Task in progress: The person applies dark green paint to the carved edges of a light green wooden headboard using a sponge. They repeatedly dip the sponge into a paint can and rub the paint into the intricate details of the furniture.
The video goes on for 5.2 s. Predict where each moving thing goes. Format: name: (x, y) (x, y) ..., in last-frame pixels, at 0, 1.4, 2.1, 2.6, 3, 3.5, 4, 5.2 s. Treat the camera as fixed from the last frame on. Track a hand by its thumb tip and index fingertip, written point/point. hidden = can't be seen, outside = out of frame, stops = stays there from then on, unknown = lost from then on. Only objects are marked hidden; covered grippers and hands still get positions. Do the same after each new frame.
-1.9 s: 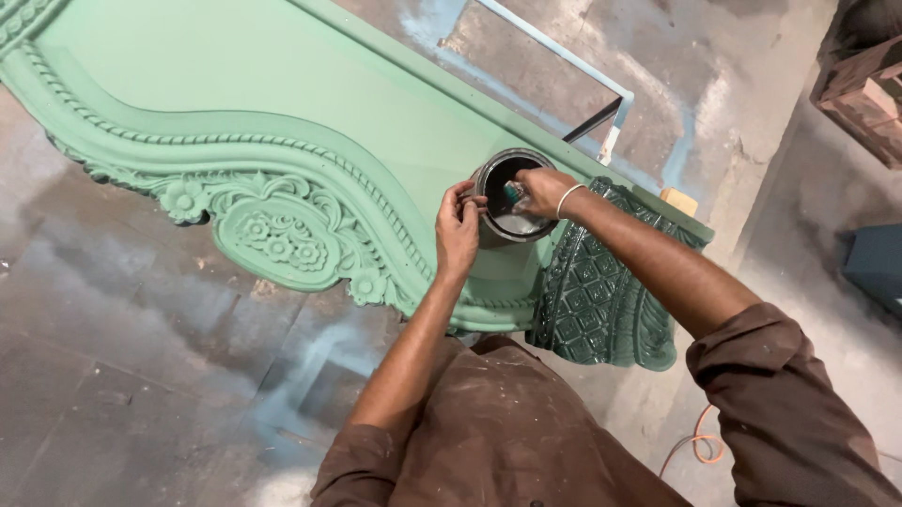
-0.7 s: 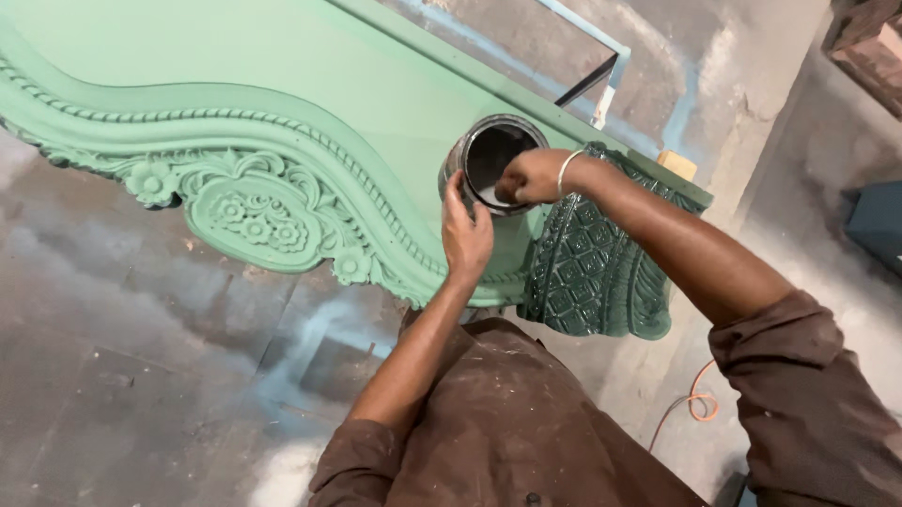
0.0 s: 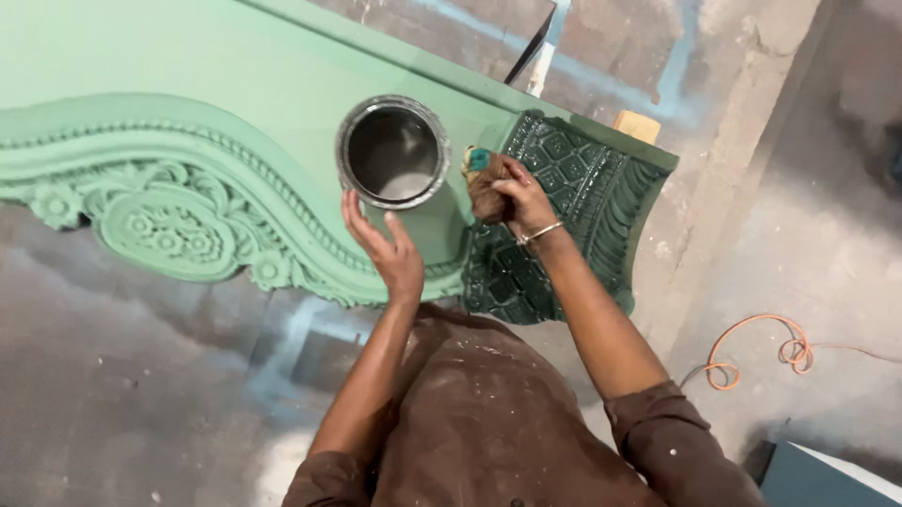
brown and teal sponge rag: (485, 183) (503, 250) (505, 252) (503, 241) (497, 249) (490, 273) (488, 268) (490, 251)
open metal paint can: (395, 155) (428, 172) stops
left hand: (392, 218)/(356, 196) (466, 247)/(452, 214) (463, 249)/(458, 219) (464, 246)/(459, 217) (461, 241)/(457, 214) (458, 239)/(452, 218) unknown
right hand: (497, 186)/(492, 159) (502, 246)/(516, 221) (515, 253)/(524, 237) (501, 255)/(502, 239) (501, 268)/(504, 243) (490, 295)/(485, 262) (494, 283)/(494, 256) (502, 257)/(493, 236)

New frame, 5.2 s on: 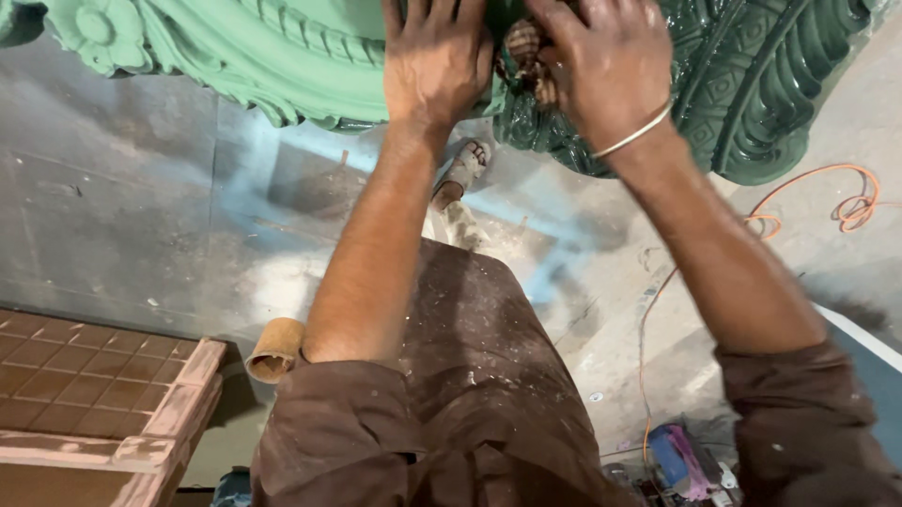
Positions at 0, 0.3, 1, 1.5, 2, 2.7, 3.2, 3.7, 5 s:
brown and teal sponge rag: (533, 59) (532, 85) (549, 51) (581, 51) (573, 40) (540, 91) (534, 98) outside outside
left hand: (482, 35)/outside (477, 27)/outside (480, 38)/outside (482, 31)/outside (485, 30)/outside (479, 19)/outside (485, 18)/outside (494, 22)/outside outside
right hand: (554, 72)/(544, 21) (546, 105)/(556, 58) (561, 58)/(546, 34) (593, 36)/(615, 6) outside (524, 115)/(563, 64) (544, 127)/(575, 92) outside outside

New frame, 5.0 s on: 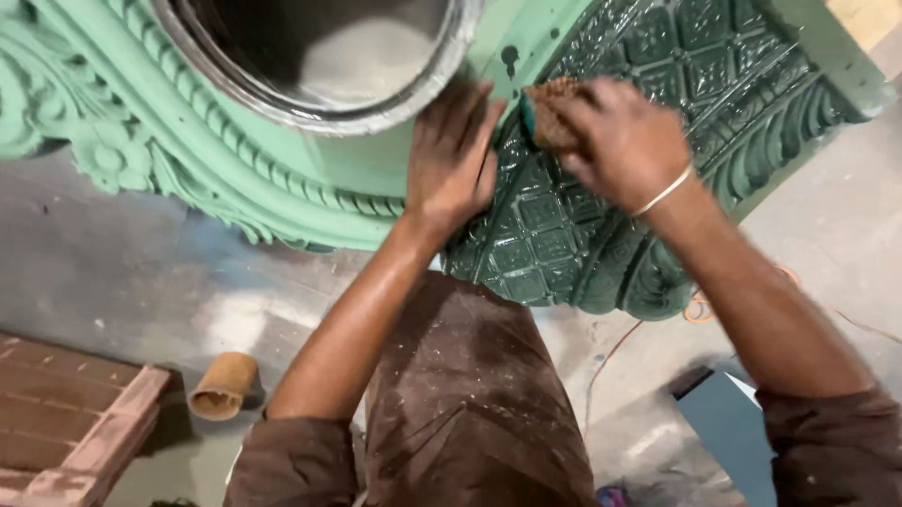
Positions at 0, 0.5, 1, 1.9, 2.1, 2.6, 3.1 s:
brown and teal sponge rag: (552, 115) (551, 115) (573, 83) (632, 10) outside (746, 17) (767, 48)
left hand: (484, 147)/(495, 98) (496, 38)/(493, 36) unknown
right hand: (567, 155)/(560, 89) (554, 146)/(546, 122) (591, 110)/(584, 87) (647, 54)/(625, 13) (648, 22)/outside (740, 61)/outside (759, 82)/(782, 22)

